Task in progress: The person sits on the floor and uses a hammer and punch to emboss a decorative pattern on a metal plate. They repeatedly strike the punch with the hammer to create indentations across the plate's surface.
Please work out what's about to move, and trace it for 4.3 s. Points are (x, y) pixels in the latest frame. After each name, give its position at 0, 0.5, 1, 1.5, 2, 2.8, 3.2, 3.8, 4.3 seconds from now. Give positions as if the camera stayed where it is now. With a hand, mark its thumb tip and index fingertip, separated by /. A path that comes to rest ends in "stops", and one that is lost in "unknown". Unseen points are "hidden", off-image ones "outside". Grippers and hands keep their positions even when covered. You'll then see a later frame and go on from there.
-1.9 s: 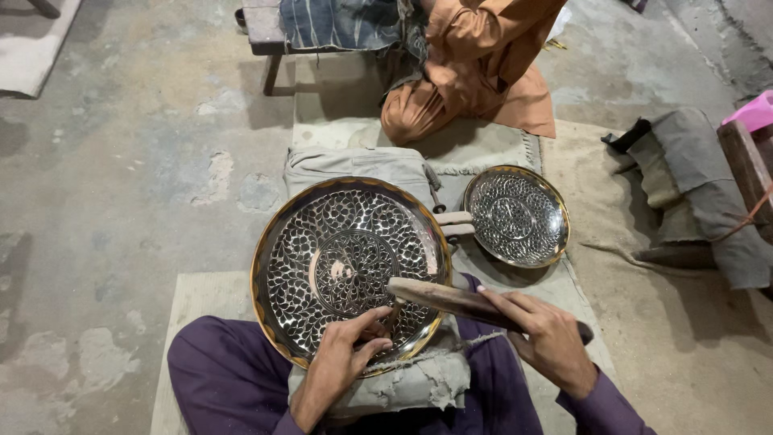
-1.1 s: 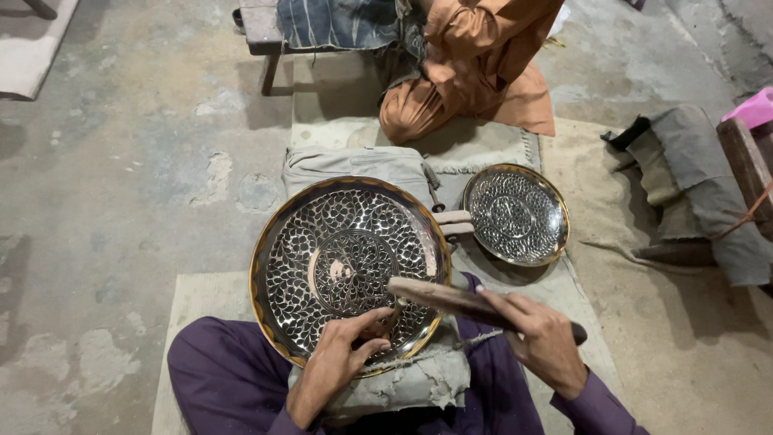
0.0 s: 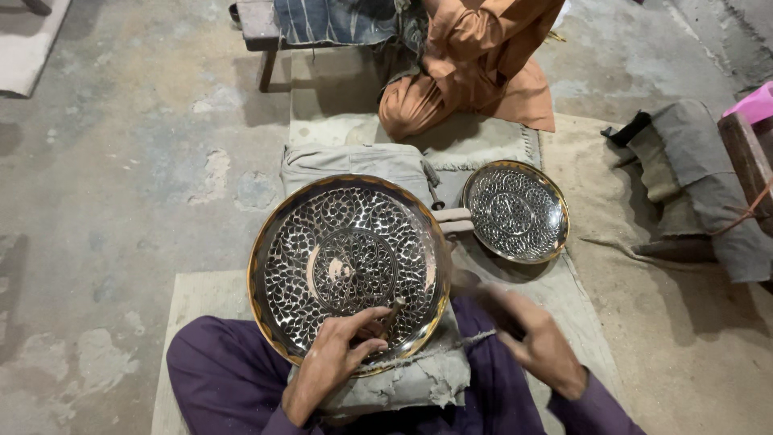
wooden mallet stick: (490, 302) (496, 277) (483, 302) (483, 310) (479, 313) (478, 317) (493, 299) (534, 303) (478, 262)
small metal punch: (393, 313) (393, 314) (391, 316) (391, 317) (389, 319) (391, 323) (392, 322) (375, 307) (386, 306)
right hand: (499, 333)/(489, 281) (498, 322)/(501, 275) (512, 325)/(488, 280) (507, 330)/(480, 287) (513, 333)/(480, 295) (500, 340)/(474, 296) (496, 336)/(504, 292) (497, 335)/(510, 300) (478, 317)/(485, 267)

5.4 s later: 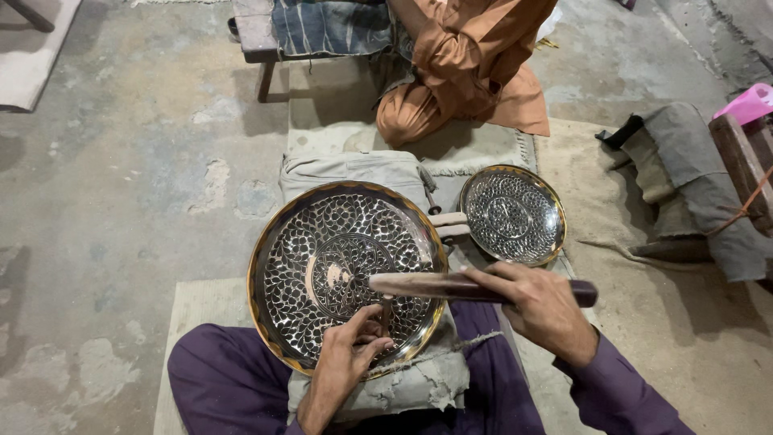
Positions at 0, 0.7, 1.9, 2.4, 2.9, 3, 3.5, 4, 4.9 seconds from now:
wooden mallet stick: (481, 288) (480, 267) (482, 285) (479, 293) (488, 304) (487, 313) (484, 322) (520, 304) (494, 282)
small metal punch: (386, 312) (389, 311) (390, 313) (390, 316) (392, 320) (392, 322) (395, 326) (392, 313) (395, 308)
right hand: (494, 299)/(462, 269) (495, 302)/(481, 254) (504, 306)/(480, 261) (504, 320)/(482, 271) (506, 332)/(495, 284) (502, 343)/(485, 296) (510, 343)/(482, 304) (453, 348)/(452, 326) (509, 293)/(477, 265)

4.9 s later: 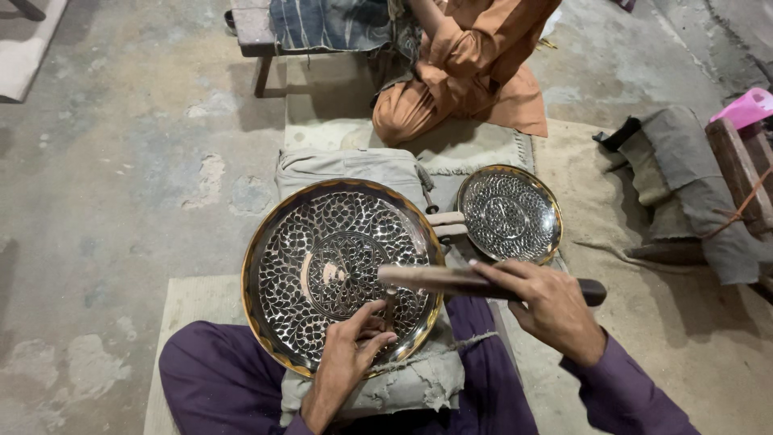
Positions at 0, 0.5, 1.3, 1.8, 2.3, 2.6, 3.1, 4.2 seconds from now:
wooden mallet stick: (489, 283) (492, 287) (477, 263) (484, 277) (485, 274) (484, 262) (486, 261) (483, 305)
right hand: (504, 294)/(473, 265) (516, 303)/(471, 264) (508, 295)/(489, 243) (504, 298)/(481, 252) (504, 302)/(486, 252) (503, 301)/(499, 251) (496, 305)/(499, 255) (503, 329)/(476, 288)

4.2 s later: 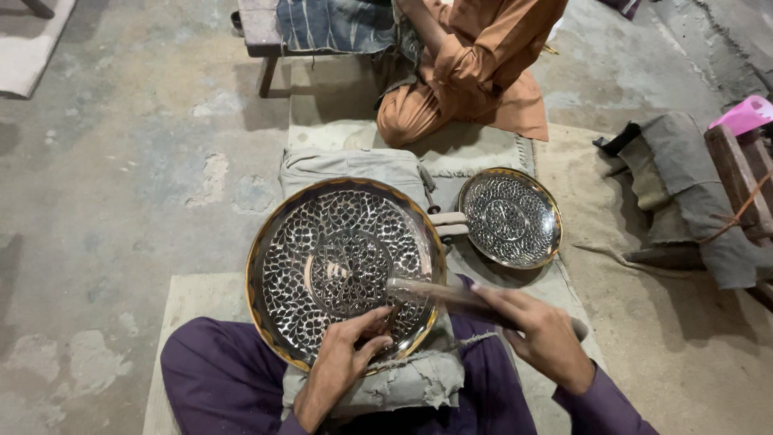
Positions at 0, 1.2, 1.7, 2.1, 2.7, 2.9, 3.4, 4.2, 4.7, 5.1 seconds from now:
wooden mallet stick: (483, 306) (511, 300) (470, 285) (480, 274) (480, 261) (476, 259) (483, 267) (480, 268) (525, 308) (490, 268)
left hand: (392, 340)/(389, 305) (394, 334)/(387, 304) (393, 333)/(387, 302) (393, 333)/(385, 302) (394, 334)/(389, 303) (394, 335)/(390, 303) (392, 336)/(389, 304) (392, 339)/(390, 304) (386, 332)/(384, 300) (395, 340)/(407, 310)
right hand: (502, 330)/(477, 288) (440, 349)/(444, 324) (490, 308)/(465, 264) (507, 291)/(472, 248) (499, 294)/(477, 245) (497, 291)/(480, 246) (511, 294)/(486, 244) (498, 306)/(493, 257) (445, 350)/(460, 336) (474, 329)/(480, 314)

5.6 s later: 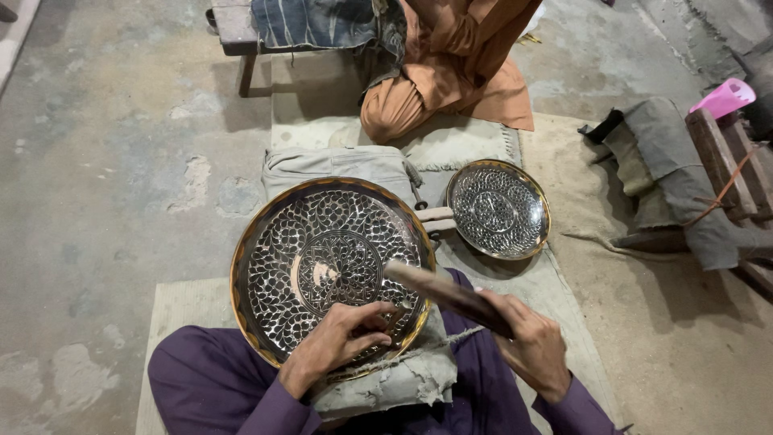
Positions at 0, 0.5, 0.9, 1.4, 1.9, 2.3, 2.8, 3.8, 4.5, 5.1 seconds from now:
wooden mallet stick: (465, 303) (478, 307) (477, 309) (484, 307) (502, 293) (512, 291) (489, 317) (494, 270) (493, 295) (503, 304)
right hand: (489, 321)/(479, 286) (493, 321)/(487, 290) (498, 328)/(488, 297) (500, 329)/(493, 298) (507, 321)/(504, 287) (503, 321)/(503, 299) (511, 329)/(491, 299) (471, 335)/(477, 318) (504, 328)/(497, 300) (501, 324)/(502, 292)

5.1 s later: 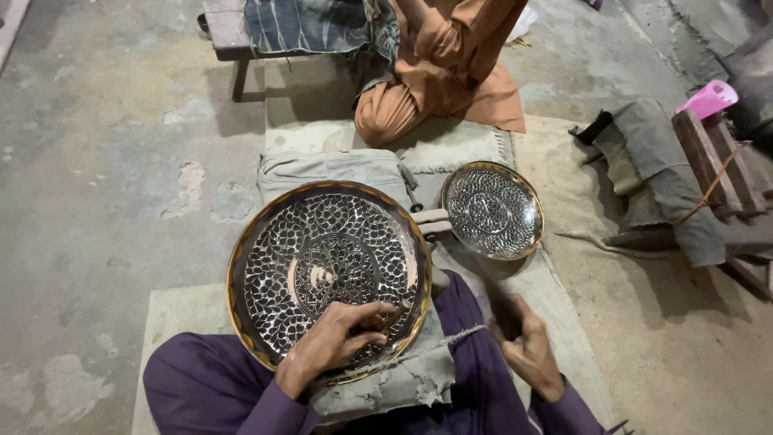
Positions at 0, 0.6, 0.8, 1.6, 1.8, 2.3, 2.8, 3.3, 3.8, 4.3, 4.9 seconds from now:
wooden mallet stick: (499, 304) (499, 302) (481, 304) (480, 314) (476, 315) (476, 315) (480, 316) (484, 318) (510, 299) (479, 324) (518, 316)
small metal punch: (396, 314) (395, 315) (394, 316) (393, 319) (393, 318) (395, 319) (396, 319) (397, 318) (399, 316) (394, 318) (378, 300)
left hand: (386, 342)/(396, 307) (383, 340)/(393, 309) (382, 341)/(392, 309) (383, 342)/(395, 310) (382, 342)/(396, 311) (380, 342)/(397, 310) (381, 343)/(397, 310) (380, 341)/(399, 310) (379, 340)/(394, 310) (379, 342)/(391, 313) (371, 326)/(379, 291)
right hand: (497, 324)/(497, 292) (493, 327)/(492, 295) (500, 328)/(497, 302) (501, 328)/(490, 303) (502, 328)/(489, 305) (505, 337)/(493, 307) (509, 338)/(498, 308) (511, 337)/(498, 310) (496, 332)/(493, 310) (511, 341)/(490, 310) (438, 355)/(449, 332)

